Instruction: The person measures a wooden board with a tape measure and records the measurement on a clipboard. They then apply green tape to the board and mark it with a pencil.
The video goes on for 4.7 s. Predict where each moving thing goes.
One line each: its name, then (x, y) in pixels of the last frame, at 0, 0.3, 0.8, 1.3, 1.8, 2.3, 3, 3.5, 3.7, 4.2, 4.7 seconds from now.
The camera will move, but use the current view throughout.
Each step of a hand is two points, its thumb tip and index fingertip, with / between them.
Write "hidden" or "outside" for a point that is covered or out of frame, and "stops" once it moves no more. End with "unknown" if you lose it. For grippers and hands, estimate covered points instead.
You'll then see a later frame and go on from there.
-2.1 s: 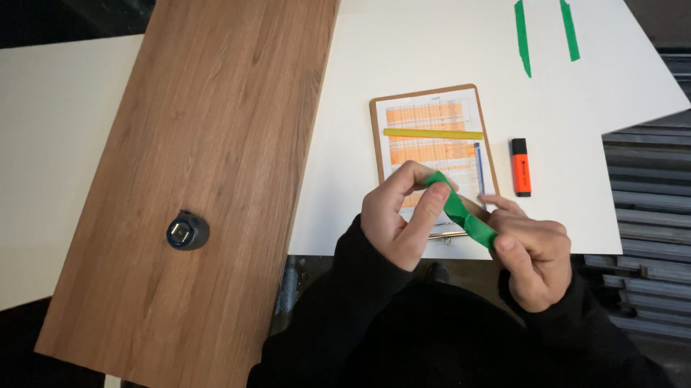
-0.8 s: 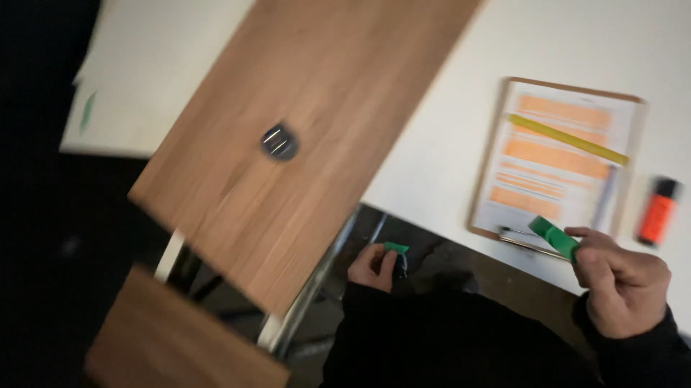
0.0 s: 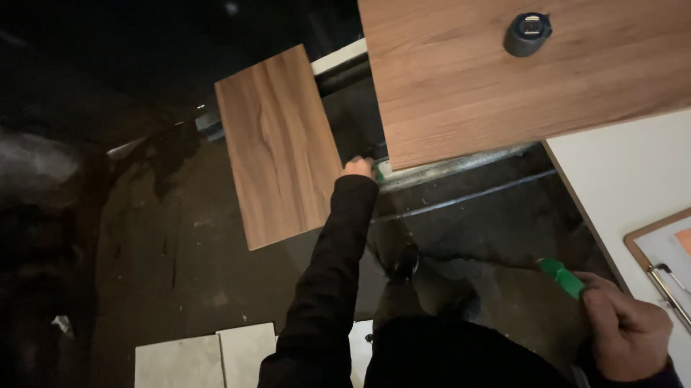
green tape roll: (564, 278) (553, 277) (515, 265) (533, 274) (563, 273) (569, 259) (600, 266) (619, 302) (621, 309) (628, 300) (594, 297)
short green tape piece: (378, 172) (384, 177) (388, 183) (388, 204) stops
left hand: (373, 170)/(372, 165) (380, 179)/(368, 161) (393, 199)/(381, 182) (516, 289)/(506, 254) (535, 257)/(537, 255) (551, 228)/(542, 220) (575, 248)/(587, 227) (602, 277)/(613, 260) (603, 285)/(615, 268) (613, 271)/(617, 253) (584, 263)/(595, 251)
right hand: (589, 294)/(583, 295) (578, 287)/(574, 303) (542, 274)/(543, 286) (560, 294)/(544, 305) (554, 298)/(565, 304) (554, 286)/(563, 284) (602, 312)/(570, 310) (628, 345)/(579, 332) (628, 350)/(579, 339) (639, 353)/(585, 342) (599, 340)/(559, 339)

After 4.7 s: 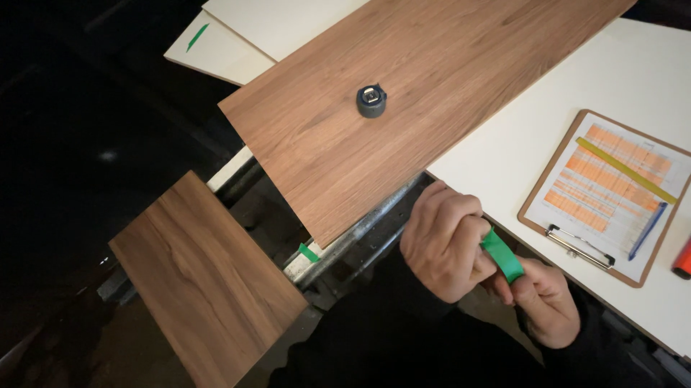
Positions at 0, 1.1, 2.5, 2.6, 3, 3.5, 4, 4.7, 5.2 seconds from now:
green tape roll: (500, 254) (505, 230) (498, 222) (500, 221) (478, 202) (493, 151) stops
long green tape strip: hidden hidden (458, 198) (458, 198) (459, 200) (387, 205) (332, 203) (336, 210) (332, 209)
left hand: (479, 234)/(479, 224) (488, 219)/(466, 203) (432, 175)/(404, 149) (431, 179)/(403, 155) (424, 198)/(403, 190) (331, 195)/(284, 184) (314, 184)/(292, 160) (324, 189)/(314, 165) (321, 190)/(312, 166)
right hand: (524, 280)/(500, 293) (523, 261)/(503, 255) (493, 221)/(496, 229) (492, 221)/(496, 228) (495, 199)/(487, 215) (462, 183)/(468, 170) (363, 222)/(372, 233) (352, 228)/(363, 235) (349, 232)/(362, 240)

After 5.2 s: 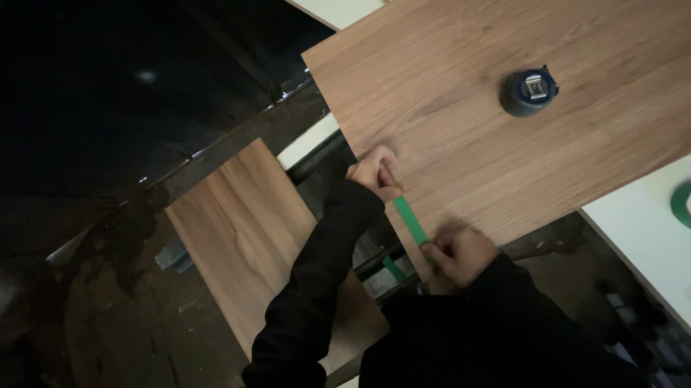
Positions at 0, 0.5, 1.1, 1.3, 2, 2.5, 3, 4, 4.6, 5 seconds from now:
long green tape strip: (411, 223) (410, 222) (415, 222) (407, 199) (408, 205) (476, 107) stops
left hand: (398, 195)/(391, 164) (400, 193)/(392, 162) (396, 188)/(376, 134) (404, 184)/(361, 132) (402, 183)/(344, 131) (557, 291)/(563, 280) outside outside outside outside
right hand: (425, 249)/(439, 259) (422, 248)/(437, 264) (433, 266)/(447, 248) (410, 272)/(418, 219) (401, 281)/(418, 224) (596, 309)/(625, 282) outside outside outside outside

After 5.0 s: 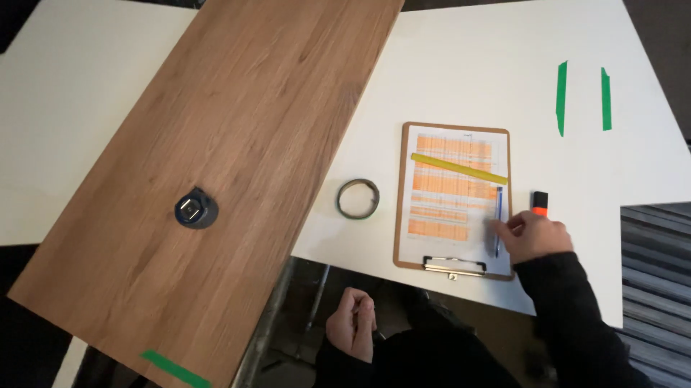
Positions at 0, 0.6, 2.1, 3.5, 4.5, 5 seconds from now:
blue ballpoint pen: (498, 221) (479, 179) (454, 268) (452, 273) stops
yellow ruler strip: (459, 168) (459, 168) (432, 198) stops
left hand: (367, 296)/(371, 308) (379, 256)/(374, 254) (429, 223)/(410, 184) (436, 228)/(409, 188) stops
right hand: (491, 228)/(513, 234) (497, 164)/(501, 159) (454, 212)/(470, 205) (451, 213)/(469, 205) (449, 216)/(469, 210) (449, 217)/(470, 210)

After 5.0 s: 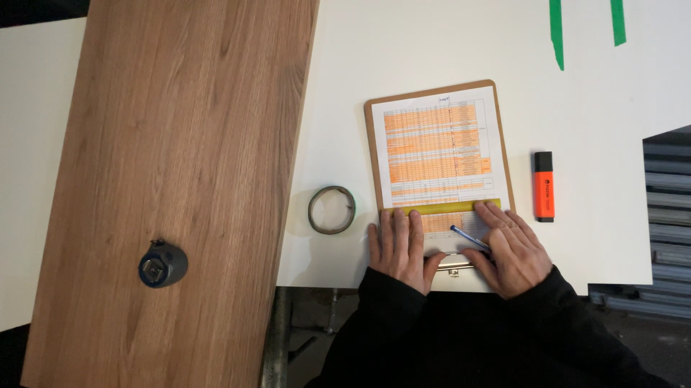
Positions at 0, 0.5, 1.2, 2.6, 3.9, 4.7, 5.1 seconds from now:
right hand: (464, 251)/(491, 244) (464, 251)/(490, 240) (464, 250)/(490, 240) (465, 247)/(490, 233) (465, 248)/(486, 218) (464, 247)/(484, 216) (463, 247)/(487, 225)

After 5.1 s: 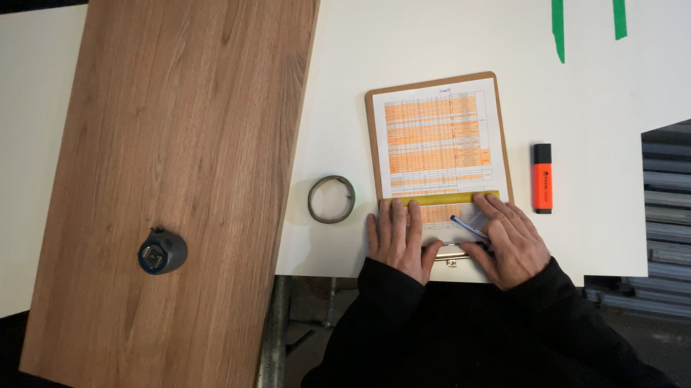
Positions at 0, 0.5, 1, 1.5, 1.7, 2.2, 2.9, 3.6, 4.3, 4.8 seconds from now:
blue ballpoint pen: (472, 231) (474, 231) (474, 231) (484, 234) (485, 230) (488, 233) (489, 227) (508, 218) (256, 360) outside
left hand: (440, 245)/(410, 204) (441, 246)/(413, 204) (442, 246)/(414, 204) (441, 247)/(413, 204) (441, 246)/(413, 204) (443, 247)/(415, 205) (445, 245)/(415, 203) (445, 249)/(416, 208) outside outside
right hand: (462, 245)/(485, 224) (465, 246)/(491, 234) (465, 247)/(488, 224) (470, 248)/(497, 234) (471, 247)/(499, 216) (476, 247)/(503, 233) (476, 244)/(504, 228) (513, 230)/(513, 219) (255, 383)/(256, 381) outside

